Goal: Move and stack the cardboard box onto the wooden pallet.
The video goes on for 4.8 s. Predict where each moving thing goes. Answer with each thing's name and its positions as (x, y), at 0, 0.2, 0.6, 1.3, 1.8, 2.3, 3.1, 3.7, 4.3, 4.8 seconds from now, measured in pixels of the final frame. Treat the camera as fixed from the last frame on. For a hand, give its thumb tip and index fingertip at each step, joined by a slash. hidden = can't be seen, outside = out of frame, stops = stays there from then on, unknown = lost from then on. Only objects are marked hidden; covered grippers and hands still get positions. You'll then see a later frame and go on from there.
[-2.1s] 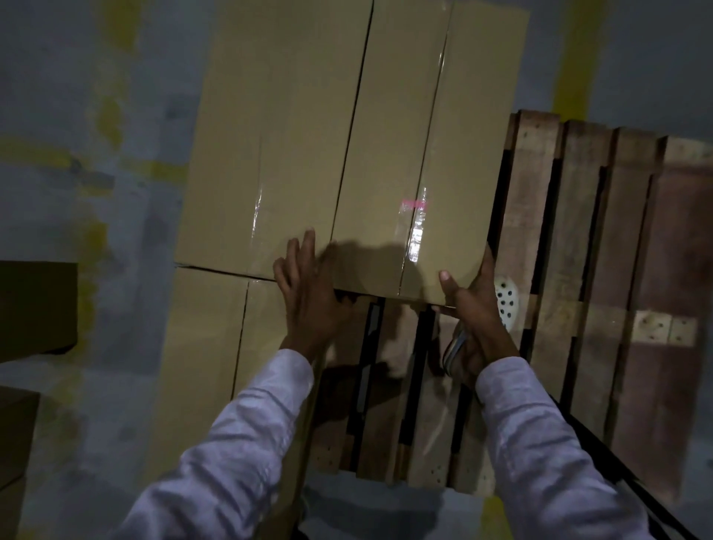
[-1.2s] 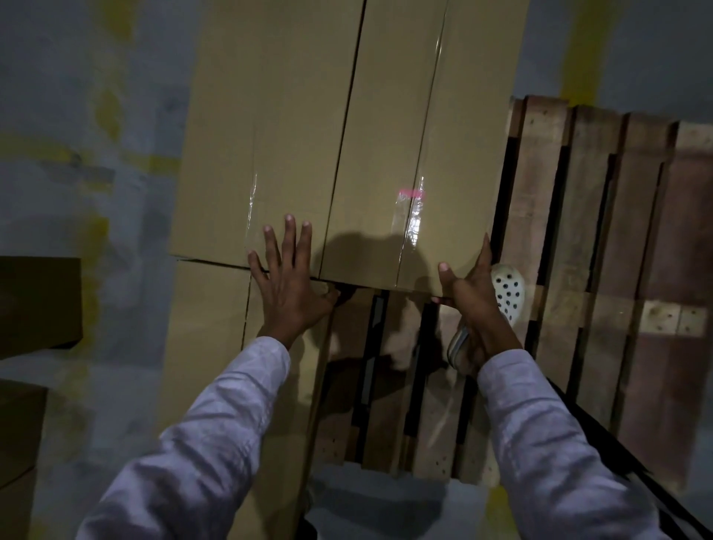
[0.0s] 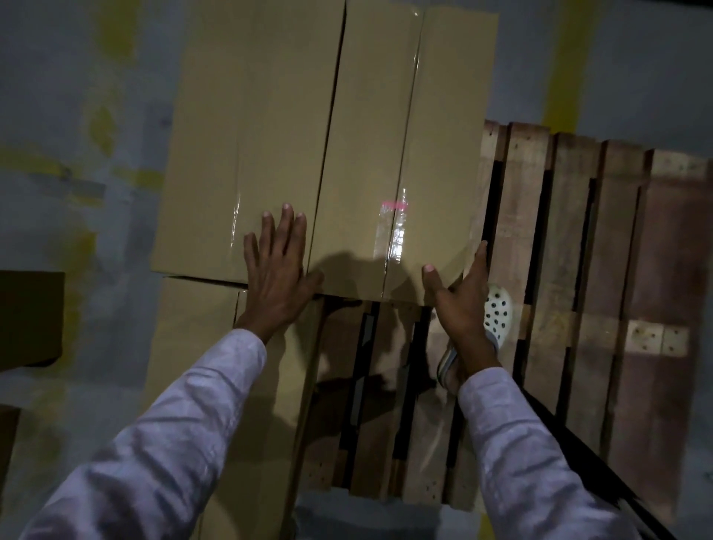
taped cardboard box: (251, 412) (251, 412) (251, 412) (251, 412) (251, 412) (251, 412) (252, 385) (253, 390) (243, 394) (239, 400)
left hand: (321, 265)/(298, 212) (322, 214)/(308, 172) (331, 213)/(318, 169) (343, 168)/(323, 124) (340, 165)/(323, 121) (301, 265)/(280, 228) (165, 390)/(154, 370) (169, 389)/(160, 369) stops
right hand: (426, 260)/(483, 240) (423, 259)/(469, 234) (409, 234)/(440, 205) (432, 166)/(486, 147) (435, 175)/(484, 169) (337, 336)/(373, 305) (255, 427)/(290, 385) (261, 420)/(295, 381) (255, 426)/(294, 382) (252, 423)/(300, 380)

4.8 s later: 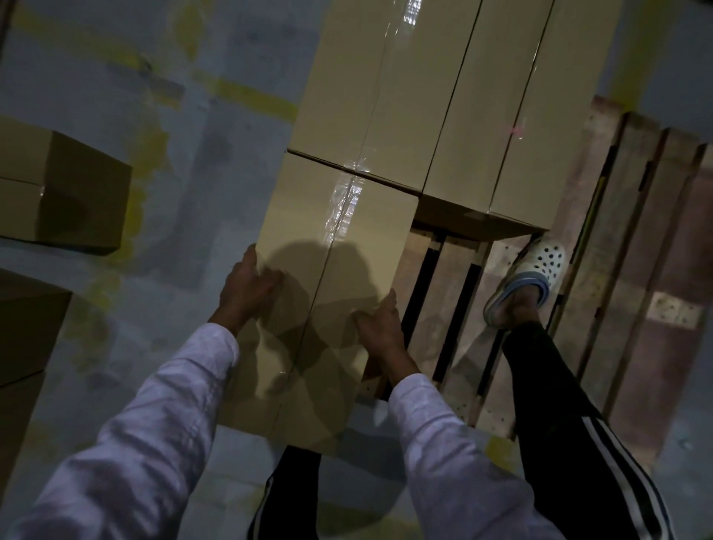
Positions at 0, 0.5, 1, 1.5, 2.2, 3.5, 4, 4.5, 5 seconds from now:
taped cardboard box: (312, 303) (316, 300) (318, 300) (296, 318) stops
left hand: (286, 264)/(267, 247) (292, 265)/(264, 244) (298, 271)/(255, 244) (204, 451)/(198, 401) outside outside outside outside outside
right hand: (353, 306)/(389, 282) (360, 298)/(398, 277) (357, 293)/(399, 266) (288, 451)/(315, 398) outside outside outside outside outside

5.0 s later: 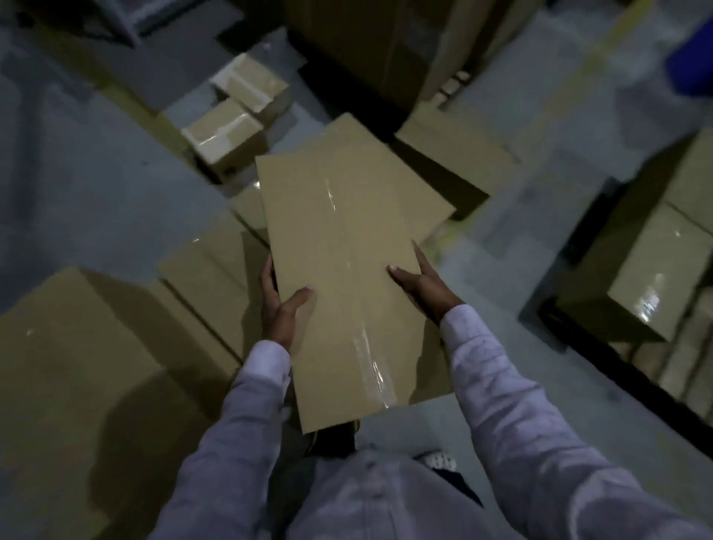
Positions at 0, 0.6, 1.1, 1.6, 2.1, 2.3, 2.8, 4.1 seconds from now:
taped cardboard box: (348, 278) (650, 385) outside outside outside outside outside outside
left hand: (313, 288)/(277, 257) outside/(712, 344) outside outside outside outside outside outside
right hand: (388, 264)/(404, 238) outside outside outside outside outside outside outside

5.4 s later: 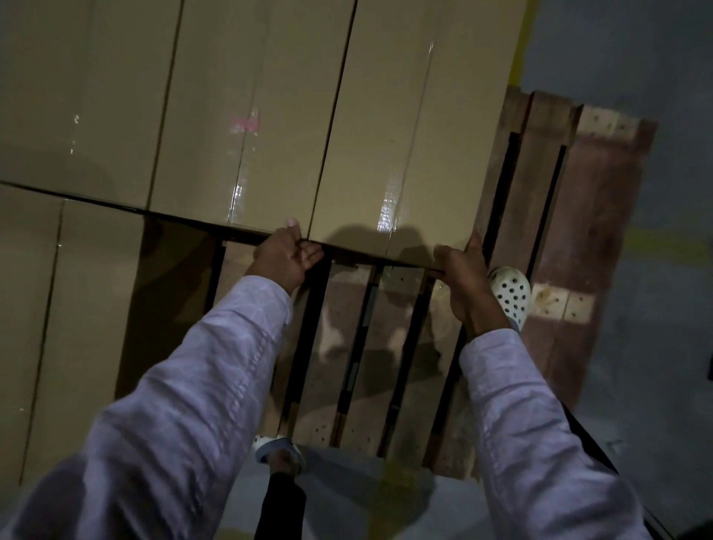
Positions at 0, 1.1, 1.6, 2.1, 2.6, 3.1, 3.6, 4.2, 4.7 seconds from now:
taped cardboard box: (410, 128) (410, 128) (417, 112) stops
left hand: (295, 230)/(310, 224) (312, 231)/(320, 247) (310, 250)/(322, 269) (129, 487)/(146, 485) outside outside outside outside outside
right hand: (436, 248)/(460, 222) (435, 241)/(472, 229) (421, 248)/(477, 245) outside/(229, 480) outside outside unknown

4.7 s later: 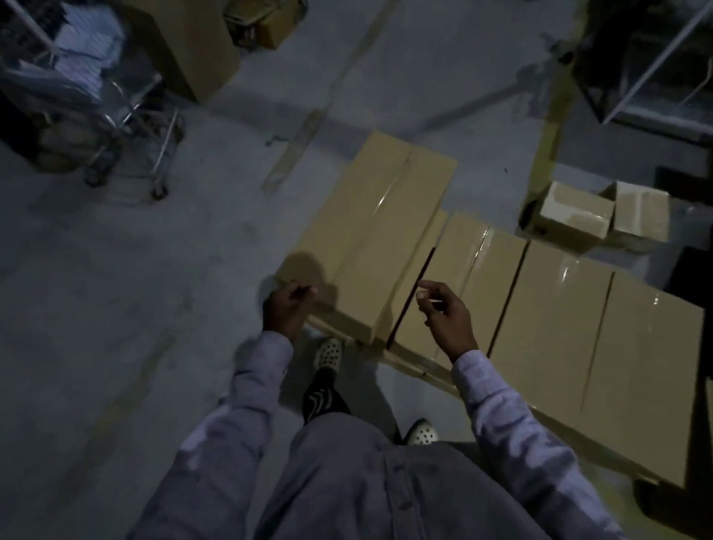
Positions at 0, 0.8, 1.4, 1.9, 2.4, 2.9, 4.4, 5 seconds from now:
taped cardboard box: (368, 228) (379, 225) (431, 373) outside outside hidden hidden outside
left hand: (315, 288)/(314, 288) (348, 220)/(343, 183) (400, 333)/(442, 274) outside unknown
right hand: (421, 290)/(418, 281) (395, 237)/(424, 223) (443, 415)/(510, 435) outside unknown

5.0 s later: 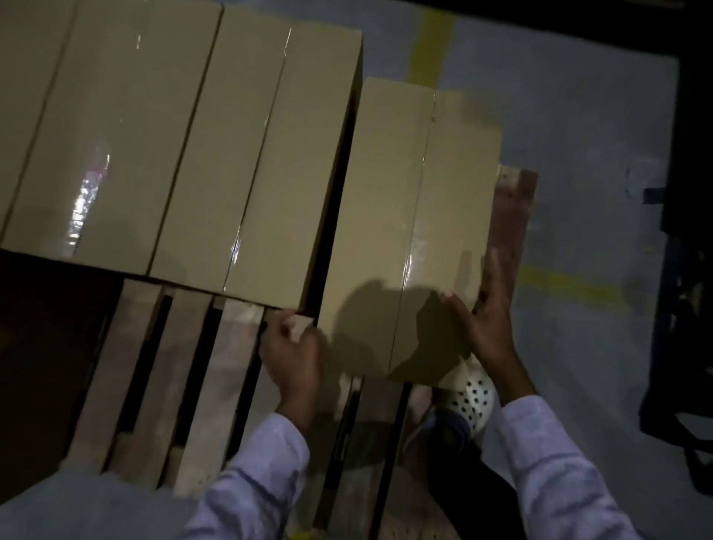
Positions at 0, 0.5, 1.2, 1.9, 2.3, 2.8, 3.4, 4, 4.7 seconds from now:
taped cardboard box: (412, 228) (401, 214) (403, 209) (409, 193) (409, 194) (407, 193) (404, 194) (406, 189) (408, 197)
left hand: (319, 328)/(303, 309) (294, 320)/(308, 322) (295, 300)/(306, 315) (289, 297)/(298, 304) (288, 280)/(307, 295) (304, 292)/(316, 308) (293, 298)/(299, 296) (301, 305)/(302, 298) (336, 204)/(320, 172)
right hand: (448, 284)/(496, 245) (419, 346)/(444, 319) (421, 344)/(451, 313) (425, 336)/(463, 308) (411, 324)/(462, 303) (418, 332)/(462, 304) (417, 326)/(461, 298) (419, 330)/(461, 297) (427, 238)/(490, 223)

